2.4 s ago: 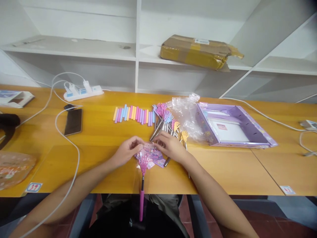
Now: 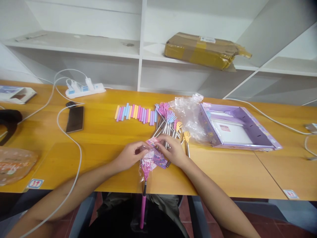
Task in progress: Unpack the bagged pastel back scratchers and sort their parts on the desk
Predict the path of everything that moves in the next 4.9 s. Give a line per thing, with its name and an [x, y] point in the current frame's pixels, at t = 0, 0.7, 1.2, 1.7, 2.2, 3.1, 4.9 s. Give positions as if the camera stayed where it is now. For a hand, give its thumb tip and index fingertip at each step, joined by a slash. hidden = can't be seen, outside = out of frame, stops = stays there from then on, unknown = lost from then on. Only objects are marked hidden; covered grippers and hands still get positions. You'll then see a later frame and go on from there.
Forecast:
pink and purple label card: [152, 143] [152, 143] [149, 147] [147, 151] [144, 153] [149, 153] hidden
left hand: [148, 151]/[150, 150] [148, 151]/[152, 150] [149, 149]/[147, 155] [144, 144]/[147, 150] [143, 142]/[149, 142] [149, 155]/[148, 145] [140, 138]/[143, 140]
right hand: [157, 143]/[155, 142] [157, 143]/[155, 142] [155, 149]/[151, 146] [154, 152]/[147, 148] [152, 155]/[144, 148] [156, 151]/[149, 151] [215, 127]/[216, 131]

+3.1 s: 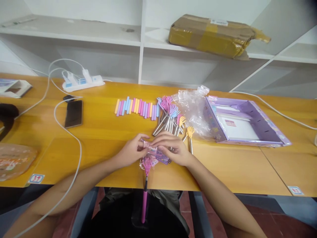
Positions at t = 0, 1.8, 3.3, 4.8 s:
yellow telescopic back scratcher: [191, 146] [191, 146] [194, 153] [163, 121]
yellow handle sleeve: [117, 106] [117, 106] [110, 109] [138, 128]
left hand: [150, 150]/[149, 140] [140, 134]/[144, 136] [111, 114]/[108, 115] [134, 129]/[139, 127]
right hand: [158, 147]/[151, 148] [219, 122]/[220, 126] [186, 138]/[196, 144] [183, 116]/[170, 119]

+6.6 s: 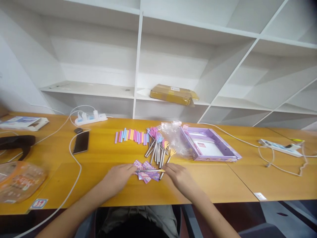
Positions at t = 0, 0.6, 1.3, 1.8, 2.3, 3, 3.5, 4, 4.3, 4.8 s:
yellow telescopic back scratcher: [149, 171] [163, 183] [160, 175] [143, 184] [144, 183] [160, 178] [159, 179] [143, 184] stops
yellow handle sleeve: hidden [108, 182] [119, 179] [135, 185] [135, 184] [104, 177] [106, 181] [134, 183] stops
left hand: [131, 171]/[135, 174] [107, 182]/[108, 180] [117, 180]/[118, 181] [134, 185]/[132, 189] [136, 185]/[132, 188] [105, 179]/[104, 179] [103, 182]/[104, 181] [133, 183]/[133, 186] [134, 184]/[131, 187] [130, 185]/[130, 187]
right hand: [170, 172]/[162, 170] [222, 186]/[217, 180] [203, 178]/[198, 170] [159, 184]/[154, 181] [158, 184]/[153, 183] [216, 180]/[212, 180] [215, 177]/[213, 180] [157, 187]/[154, 186] [158, 186]/[157, 191] [156, 186]/[156, 193]

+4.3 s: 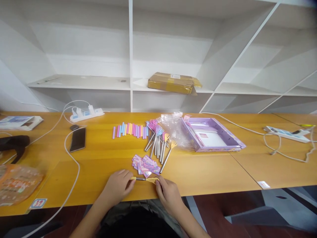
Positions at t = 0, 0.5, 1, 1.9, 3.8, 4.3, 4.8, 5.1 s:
yellow telescopic back scratcher: [142, 179] [141, 180] [159, 174] [158, 166] [135, 137] [134, 137] [140, 143] [142, 146]
yellow handle sleeve: [133, 178] [132, 179] [93, 178] [102, 171] [129, 145] [128, 145] [134, 149] [138, 151]
clear plastic bag: hidden hidden hidden hidden [178, 130] [181, 118] [127, 147] [129, 153]
left hand: [133, 180]/[131, 183] [129, 180]/[130, 182] [88, 174]/[89, 178] [97, 171]/[98, 174] [130, 146]/[130, 142] [130, 146]/[132, 145] [140, 154]/[142, 154] [143, 159]/[141, 163]
right hand: [158, 181]/[157, 185] [156, 181]/[156, 187] [231, 167]/[224, 169] [212, 158]/[213, 163] [178, 137]/[180, 136] [180, 129]/[178, 129] [144, 153]/[142, 154] [143, 149]/[141, 148]

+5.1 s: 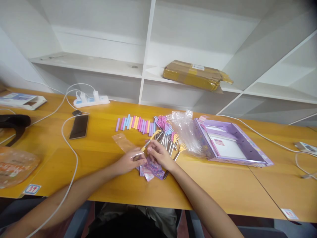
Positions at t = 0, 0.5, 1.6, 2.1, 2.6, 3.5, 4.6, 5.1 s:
yellow telescopic back scratcher: [147, 144] [170, 135] [150, 153] [145, 153] [134, 144] [126, 140] [130, 139] [132, 142]
yellow handle sleeve: [142, 150] hidden hidden hidden [144, 150] [137, 148] [136, 149] [138, 152]
clear plastic bag: [132, 150] [114, 139] [119, 139] [124, 139] [122, 138] [120, 136] [127, 136] [127, 135]
left hand: [147, 160]/[144, 164] [128, 136]/[129, 139] [135, 142]/[135, 139] [137, 144]/[138, 144] [133, 140]/[135, 141] [138, 146]/[140, 147] [141, 151]/[141, 148] [145, 162]/[146, 155]
right hand: [147, 148]/[145, 146] [170, 136]/[164, 136] [151, 153]/[147, 148] [147, 154]/[144, 147] [149, 153]/[149, 158] [146, 154]/[147, 150] [146, 164]/[144, 163] [145, 159]/[146, 158]

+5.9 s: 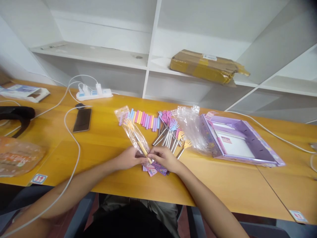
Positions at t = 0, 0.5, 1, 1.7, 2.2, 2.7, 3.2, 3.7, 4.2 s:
yellow telescopic back scratcher: [139, 142] [140, 141] [149, 158] [140, 184] [138, 189] [138, 192] [138, 193] stops
yellow handle sleeve: [146, 153] [145, 153] [144, 174] [136, 204] [136, 210] [135, 214] [134, 216] stops
clear plastic bag: [135, 134] [137, 134] [150, 154] [140, 187] [138, 191] [138, 193] stops
pink and purple label card: hidden hidden hidden hidden hidden hidden [156, 155] [151, 145] [149, 148]
left hand: [149, 161]/[150, 155] [147, 160]/[148, 155] [145, 182]/[150, 178] [143, 146]/[144, 143] [142, 143]/[138, 139] [145, 149]/[145, 147] [145, 153]/[147, 149] [143, 148]/[148, 148] [142, 147]/[147, 145]
right hand: [147, 155]/[151, 160] [150, 152]/[152, 159] [156, 145]/[154, 147] [142, 176]/[142, 177] [154, 154]/[156, 150] [153, 159]/[156, 152] [155, 150]/[158, 152] [155, 147]/[155, 145] [155, 148]/[152, 145]

